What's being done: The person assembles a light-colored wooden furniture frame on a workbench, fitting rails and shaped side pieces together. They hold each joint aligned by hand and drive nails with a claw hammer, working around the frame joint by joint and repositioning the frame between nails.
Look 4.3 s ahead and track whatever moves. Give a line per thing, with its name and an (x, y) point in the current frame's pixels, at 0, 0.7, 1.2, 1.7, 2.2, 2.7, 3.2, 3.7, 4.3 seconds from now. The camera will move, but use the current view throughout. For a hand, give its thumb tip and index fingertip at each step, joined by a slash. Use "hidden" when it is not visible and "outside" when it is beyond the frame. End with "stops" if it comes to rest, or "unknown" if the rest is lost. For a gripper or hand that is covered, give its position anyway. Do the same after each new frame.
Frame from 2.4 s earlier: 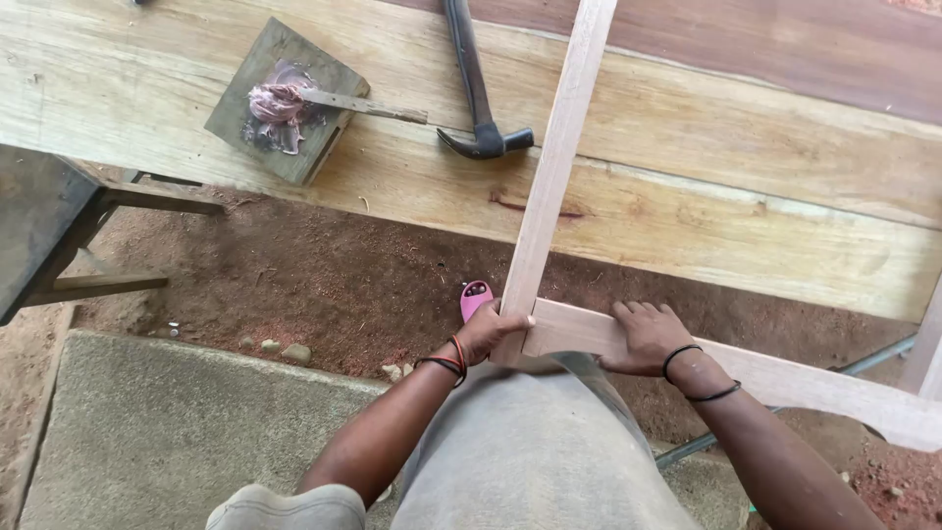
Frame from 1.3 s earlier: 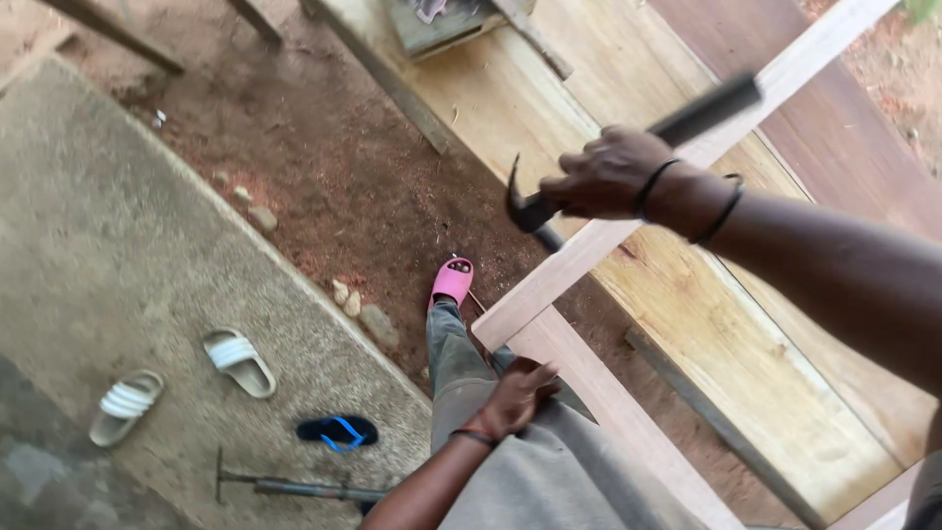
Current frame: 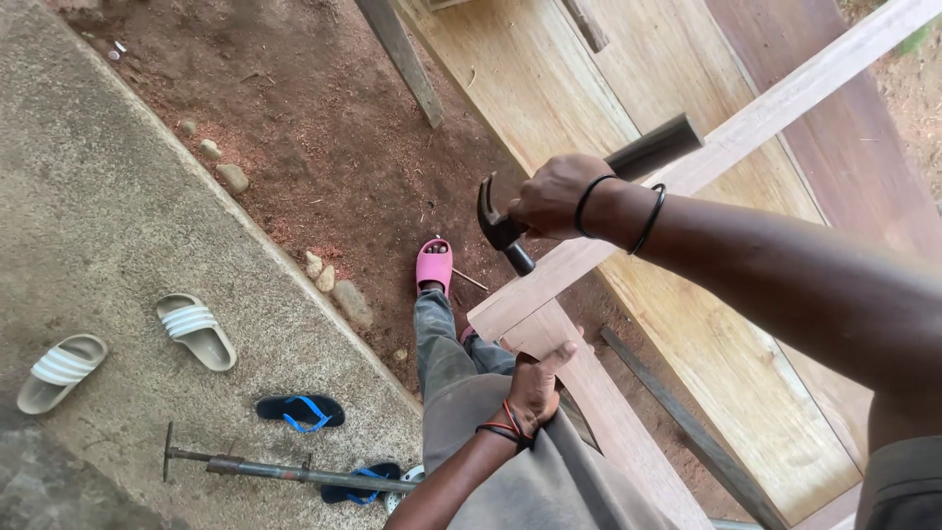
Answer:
claw hammer: (577, 187) (571, 179) (600, 261) (710, 510) outside (549, 464) (654, 449) (659, 403) (634, 405)
light wooden frame with scalloped rail: (626, 420) (619, 427) (642, 470) (670, 490) (701, 529) (669, 528) outside (682, 518) outside
straight wooden end rail: (721, 147) (733, 159) (734, 169) (756, 186) (718, 219) (709, 224) (693, 217) (684, 216) (666, 217)
left hand: (574, 347)/(578, 330) (572, 348)/(574, 331) (561, 357)/(572, 353) (563, 310)/(548, 256) (574, 346)/(570, 328) (586, 325)/(570, 346) (530, 374)/(530, 357) (525, 381)/(529, 368) (513, 381)/(514, 371)
right hand: (524, 235)/(539, 212) (512, 209)/(520, 196) (550, 270)/(560, 249) (716, 472)/(717, 482) outside (587, 467)/(590, 474) (635, 405)/(648, 378) (619, 371)/(619, 351) (612, 379)/(603, 359)

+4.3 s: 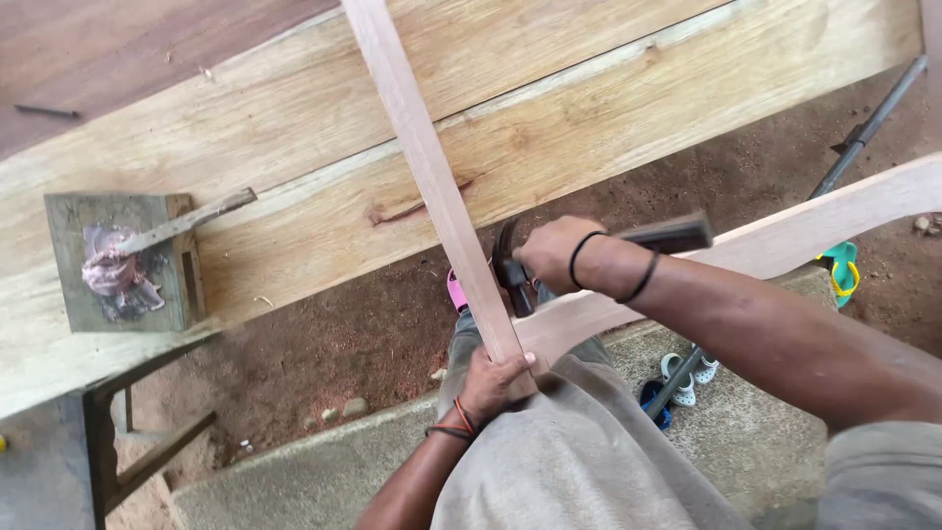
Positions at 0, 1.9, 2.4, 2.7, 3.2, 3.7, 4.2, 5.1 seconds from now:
claw hammer: (589, 256) (743, 368) (794, 307) (783, 299) (789, 307) (726, 382) (567, 480) (420, 497)
light wooden frame with scalloped rail: (773, 244) (835, 246) (785, 259) (764, 266) (752, 288) (768, 313) (686, 355) (631, 325)
straight wooden end rail: (417, 140) hidden hidden hidden (364, 101) (395, 133) (392, 161) (365, 159)
right hand: (549, 273)/(532, 267) (753, 323)/(751, 312) (840, 272)/(822, 269) (828, 264)/(811, 264) (843, 271)/(827, 263) (769, 352)/(750, 342) (597, 459)/(589, 469) (390, 482)/(428, 478)

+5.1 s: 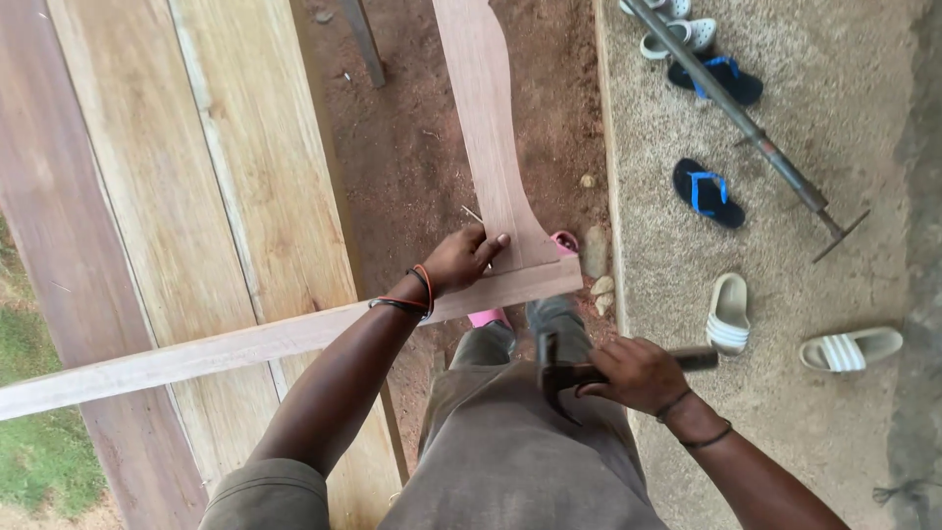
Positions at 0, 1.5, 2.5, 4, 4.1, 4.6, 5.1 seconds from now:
claw hammer: (611, 370) (578, 350) (580, 285) (579, 297) (580, 300) (635, 283) (636, 210)
light wooden frame with scalloped rail: (483, 103) (487, 98) (479, 62) (477, 72) stops
straight wooden end rail: (250, 347) (266, 338) (261, 318) (266, 320) (263, 328) (262, 342) (257, 344)
left hand: (506, 239)/(487, 252) (506, 243)/(486, 253) (558, 204)/(526, 213) (491, 258)/(488, 233) (501, 262)/(497, 243) (501, 271)/(481, 252) (505, 271)/(482, 256)
right hand: (581, 394)/(596, 355) (544, 373)/(562, 342) (548, 268)/(549, 280) (552, 269)/(553, 261) (550, 273)/(554, 262) (605, 260)/(597, 253) (597, 231)/(605, 221)

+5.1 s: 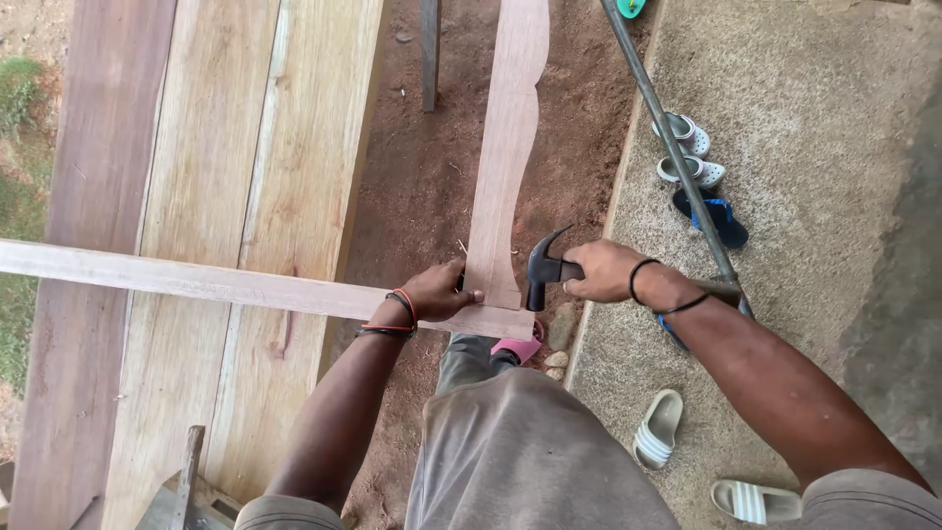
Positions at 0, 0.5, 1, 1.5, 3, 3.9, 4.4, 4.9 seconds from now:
claw hammer: (611, 278) (614, 259) (618, 271) (612, 280) (623, 270) (620, 279) (615, 282) (610, 279)
light wooden frame with scalloped rail: (509, 125) (508, 121) (502, 128) (501, 122) (494, 121) (498, 140) (494, 140) (491, 128)
right hand: (573, 287)/(582, 281) (577, 275)/(590, 272) (574, 282)/(583, 277) (575, 294)/(588, 291) (576, 277)/(576, 258) (572, 286)/(570, 257) (568, 288)/(568, 261) (565, 291)/(566, 265)

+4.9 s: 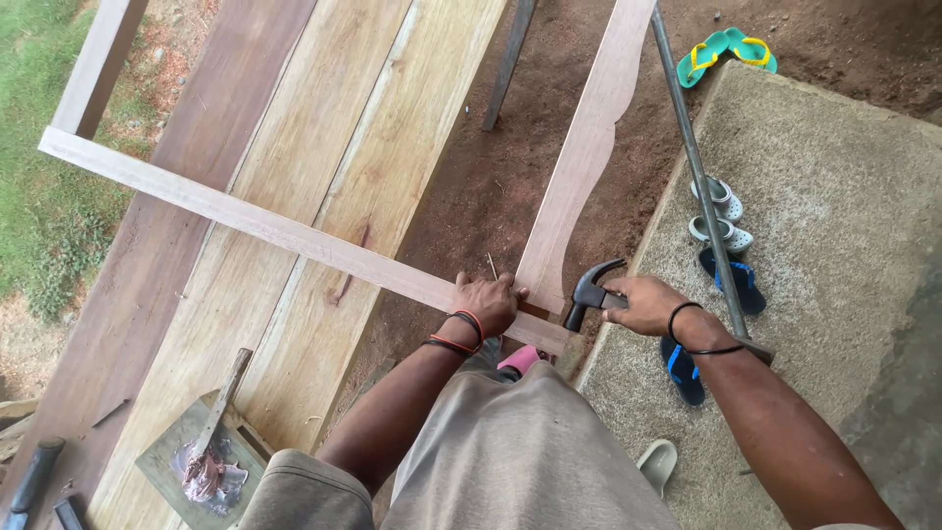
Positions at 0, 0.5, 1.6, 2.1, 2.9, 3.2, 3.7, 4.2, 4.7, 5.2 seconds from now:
claw hammer: (651, 312) (679, 281) (601, 230) (577, 252) (443, 137) (251, 133) (162, 137) (172, 148) (179, 142) (185, 135)
light wooden frame with scalloped rail: (586, 147) (585, 137) (588, 70) (584, 81) (535, 91) (535, 91) outside outside outside outside
straight wooden end rail: (302, 238) (299, 237) (299, 234) (287, 247) (285, 251) (262, 241) (259, 249) stops
left hand: (524, 289)/(508, 293) (524, 285)/(508, 290) (430, 311)/(426, 269) (403, 320)/(403, 281) (149, 190)/(139, 187) (46, 148)/(66, 165) (84, 141)/(98, 149) (96, 147)/(106, 155) stops
right hand: (606, 313)/(610, 291) (649, 283)/(659, 261) (579, 197)/(593, 203) (559, 214)/(570, 216) (410, 123)/(418, 124) (220, 137)/(238, 134) (140, 146)/(150, 136) (149, 145)/(161, 136) (150, 153)/(161, 141) (156, 140)/(171, 128)

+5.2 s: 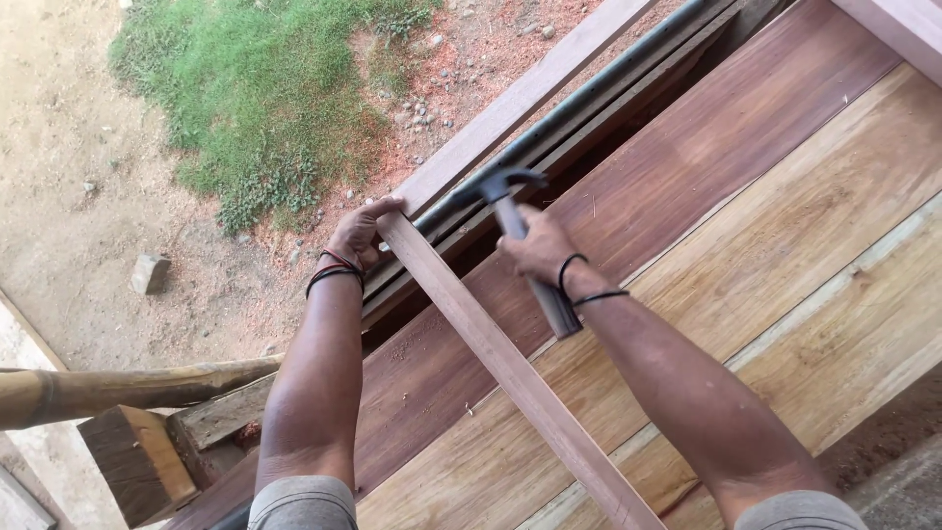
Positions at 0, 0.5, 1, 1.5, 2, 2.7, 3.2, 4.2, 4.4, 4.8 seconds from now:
claw hammer: (524, 243) (502, 250) (522, 242) (509, 248) (498, 261) (500, 261) (482, 273) (825, 390) outside outside
light wooden frame with scalloped rail: (898, 32) (901, 12) (886, 7) (887, 7) (887, 10) (891, 18) (886, 18) outside stops
straight wooden end rail: (512, 371) (509, 370) (507, 372) (504, 372) (504, 380) (492, 381) (491, 383) (558, 445) (568, 460) (524, 441)
left hand: (398, 200)/(397, 205) (393, 206)/(393, 210) (394, 205)/(395, 211) (392, 207)/(392, 207) (387, 212)/(387, 202) (381, 214)/(383, 213) (379, 221)/(382, 224) (471, 339)/(438, 302) outside outside
right hand: (497, 245)/(502, 221) (481, 263)/(478, 231) (495, 246)/(500, 217) (493, 242)/(500, 214) (475, 269)/(472, 242) (471, 270)/(467, 238) (464, 273)/(468, 235) (797, 392)/(797, 352) (922, 514)/(929, 453) outside

